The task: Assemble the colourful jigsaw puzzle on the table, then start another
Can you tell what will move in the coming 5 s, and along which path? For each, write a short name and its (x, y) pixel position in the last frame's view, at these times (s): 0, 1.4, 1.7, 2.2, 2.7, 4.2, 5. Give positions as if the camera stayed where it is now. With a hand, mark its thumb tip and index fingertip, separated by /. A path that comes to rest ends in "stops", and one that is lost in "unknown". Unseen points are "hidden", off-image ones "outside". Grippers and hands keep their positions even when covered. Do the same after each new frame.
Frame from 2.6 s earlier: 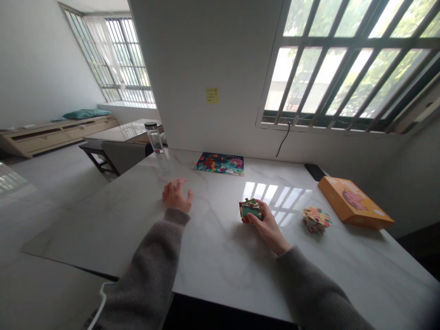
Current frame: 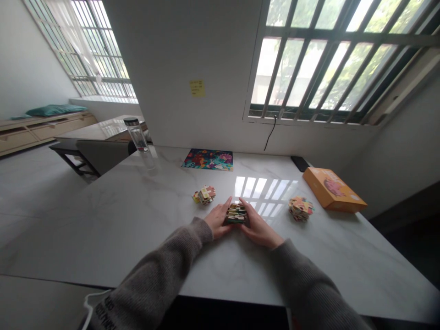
small stack of puzzle pieces: (204, 195) (200, 190) (196, 190) (190, 191) stops
thick stack of puzzle pieces: (236, 213) (239, 214) (238, 214) (235, 217) (236, 217) (238, 226) (237, 225)
teal and orange puzzle piece: hidden hidden hidden hidden (236, 214) (235, 200) (223, 204)
left hand: (234, 227)/(233, 197) (204, 197)/(204, 198) (202, 196)/(204, 193) (236, 230)/(241, 204) (237, 229)/(238, 203) (223, 205)/(228, 199) (221, 209)/(222, 205)
right hand: (240, 224)/(238, 198) (238, 220)/(237, 204) (238, 219)/(237, 203) (237, 215)/(234, 208) (237, 222)/(234, 209) (237, 207)/(239, 201) (236, 215)/(233, 208)

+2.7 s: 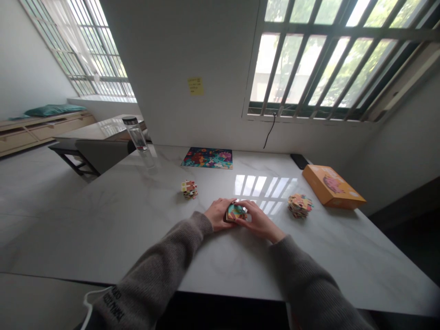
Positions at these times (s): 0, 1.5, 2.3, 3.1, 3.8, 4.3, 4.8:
thick stack of puzzle pieces: (236, 214) (237, 223) (237, 222) (252, 203) (256, 202) stops
teal and orange puzzle piece: (235, 211) (235, 197) (223, 202) (219, 213) stops
blue-grey and yellow puzzle piece: hidden (238, 218) (238, 218) (238, 218) (238, 218) (257, 197) (257, 195)
left hand: (237, 226)/(238, 200) (222, 203)/(227, 197) (221, 207)/(222, 202) (217, 219)/(219, 211) stops
right hand: (236, 219)/(233, 206) (237, 204)/(239, 198) (235, 212)/(232, 205) (250, 208)/(246, 192) (259, 204)/(257, 188) stops

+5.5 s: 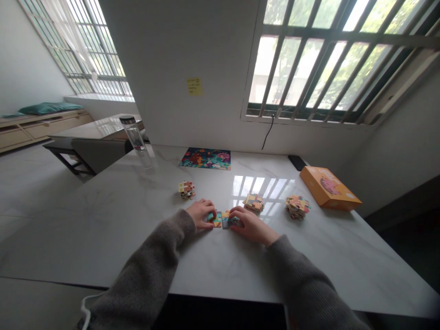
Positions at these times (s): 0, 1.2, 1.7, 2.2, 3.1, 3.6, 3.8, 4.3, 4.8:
blue-grey and yellow puzzle piece: (229, 219) (231, 214) (228, 208) (217, 208) stops
orange and purple puzzle piece: (254, 200) (254, 200) (254, 200) (254, 200) (254, 200) (254, 199) (254, 198) (234, 215) (232, 219)
right hand: (233, 228)/(229, 221) (236, 222)/(231, 212) (234, 211)/(227, 202) (222, 204)/(215, 202) (254, 199)/(248, 192) (259, 207)/(257, 201) (262, 204)/(260, 197) (237, 223)/(237, 211) (241, 224)/(237, 222)

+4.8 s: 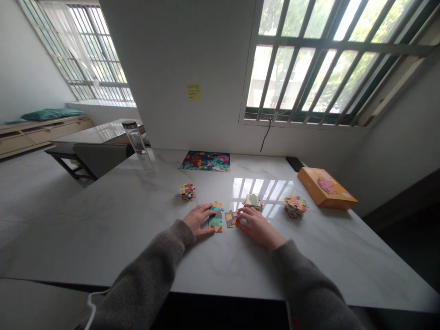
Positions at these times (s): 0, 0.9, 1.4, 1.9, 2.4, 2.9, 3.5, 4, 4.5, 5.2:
right hand: (241, 224)/(237, 222) (247, 230)/(233, 212) (239, 226)/(233, 216) (237, 228)/(232, 212) (239, 228)/(235, 215) (237, 224)/(236, 212) (245, 230)/(242, 220) (246, 230)/(241, 214) (247, 228)/(243, 215) (238, 227)/(241, 215)

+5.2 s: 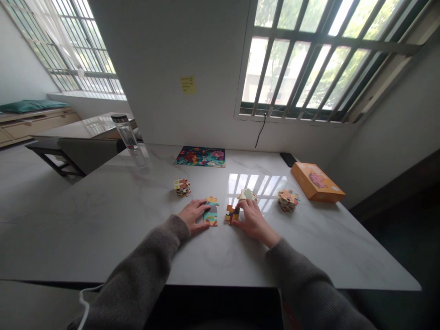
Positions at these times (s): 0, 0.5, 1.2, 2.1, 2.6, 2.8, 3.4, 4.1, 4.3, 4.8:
teal and orange puzzle piece: (210, 219) (210, 219) (210, 219) (210, 219) (210, 221) (210, 221) (207, 229) (204, 236) stops
blue-grey and yellow puzzle piece: (212, 204) (212, 204) (212, 204) (212, 204) (212, 206) (211, 205) (210, 213) (207, 218) stops
orange and purple puzzle piece: (232, 214) (223, 205) (224, 200) stops
olive green puzzle piece: (247, 193) (247, 193) (247, 193) (248, 196) (225, 213) (225, 213) (229, 220) (207, 195) stops
left hand: (208, 224)/(212, 208) (208, 225)/(212, 208) (205, 225)/(211, 210) (204, 226)/(210, 211) (209, 222)/(214, 212) (209, 222)/(213, 213) (205, 223)/(209, 212) (199, 218)/(203, 213) (199, 218)/(203, 212) (208, 210)/(213, 202)
right hand: (233, 221)/(236, 209) (227, 211)/(228, 206) (226, 205)/(223, 205) (252, 202)/(249, 195) (223, 223)/(226, 213) (226, 224)/(225, 217) (233, 229)/(230, 214) (212, 191)/(210, 189) (210, 193)/(210, 191) (223, 199)/(217, 196)

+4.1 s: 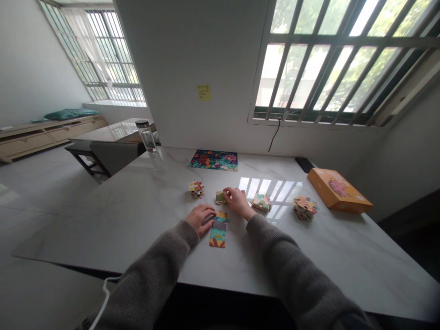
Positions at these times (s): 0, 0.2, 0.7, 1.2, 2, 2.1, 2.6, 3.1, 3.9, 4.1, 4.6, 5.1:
orange and purple puzzle piece: (240, 202) (240, 202) (240, 202) (240, 202) (240, 202) (240, 202) (240, 202) (240, 202) (240, 202) (238, 202) (238, 203) (242, 242)
pale green and pink puzzle piece: (261, 200) (261, 200) (261, 200) (262, 199) (247, 197) (241, 201) (236, 208) (237, 208) (238, 221) stops
left hand: (213, 221)/(216, 216) (213, 221)/(217, 215) (222, 213)/(226, 206) (221, 203)/(226, 198) (232, 197)/(233, 193) (237, 200)/(236, 198) (235, 203)/(234, 201) (226, 195)/(228, 195) (221, 204)/(226, 202) (221, 205)/(226, 203) stops
right hand: (225, 195)/(223, 192) (224, 197)/(223, 195) (237, 204)/(230, 200) (261, 203)/(259, 196) (247, 204)/(250, 188) (239, 208)/(243, 191) (239, 216)/(236, 203) (241, 216)/(238, 206) (243, 211)/(239, 205) (243, 209)/(240, 200) (243, 211)/(239, 198) (250, 253)/(242, 237)

